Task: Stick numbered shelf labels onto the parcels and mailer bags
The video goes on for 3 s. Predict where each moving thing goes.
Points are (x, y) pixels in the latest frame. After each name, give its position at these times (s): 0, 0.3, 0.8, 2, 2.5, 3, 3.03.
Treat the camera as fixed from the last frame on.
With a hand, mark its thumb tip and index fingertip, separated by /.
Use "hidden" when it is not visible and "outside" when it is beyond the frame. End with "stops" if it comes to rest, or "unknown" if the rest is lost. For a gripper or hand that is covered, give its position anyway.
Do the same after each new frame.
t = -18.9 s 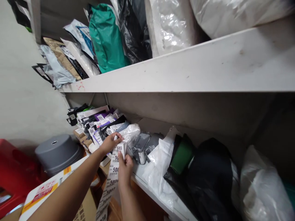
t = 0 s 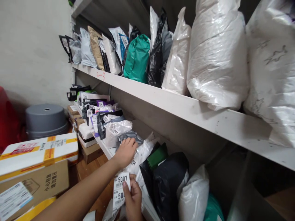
strip of numbered labels: (120, 192) (121, 192) (116, 192) (124, 195) (135, 199) (145, 214) (144, 214)
flat white mailer bag: (143, 152) (146, 149) (145, 149) (146, 149) (147, 147) (143, 147) (143, 147)
left hand: (134, 153)/(137, 150) (138, 153)/(139, 153) (136, 158)/(142, 153) (138, 154)/(140, 153) (141, 152)/(140, 154) (142, 162)/(140, 170) (143, 162)/(140, 169)
right hand: (125, 181)/(122, 182) (127, 181)/(124, 181) (125, 175)/(126, 170) (132, 170)/(127, 170) (134, 190)/(130, 190) (156, 182)/(148, 176) (156, 182)/(149, 176)

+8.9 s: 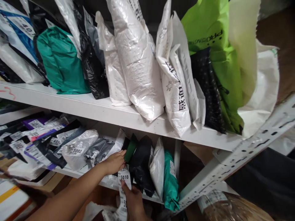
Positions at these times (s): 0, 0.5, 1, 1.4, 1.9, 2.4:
strip of numbered labels: (124, 192) (122, 195) (134, 195) (123, 191) (132, 192) (132, 193)
flat black mailer bag: (124, 149) (123, 158) (125, 152) (125, 162) (130, 173) (132, 172)
left hand: (124, 165)/(127, 164) (129, 147)/(130, 153) (131, 158)/(127, 162) (128, 159)/(131, 153) (127, 161)/(128, 155) (126, 163)/(126, 156)
right hand: (118, 183)/(117, 188) (122, 185)/(122, 184) (134, 187)/(133, 186) (121, 186)/(119, 186) (134, 191)/(130, 191) (133, 188)/(130, 191)

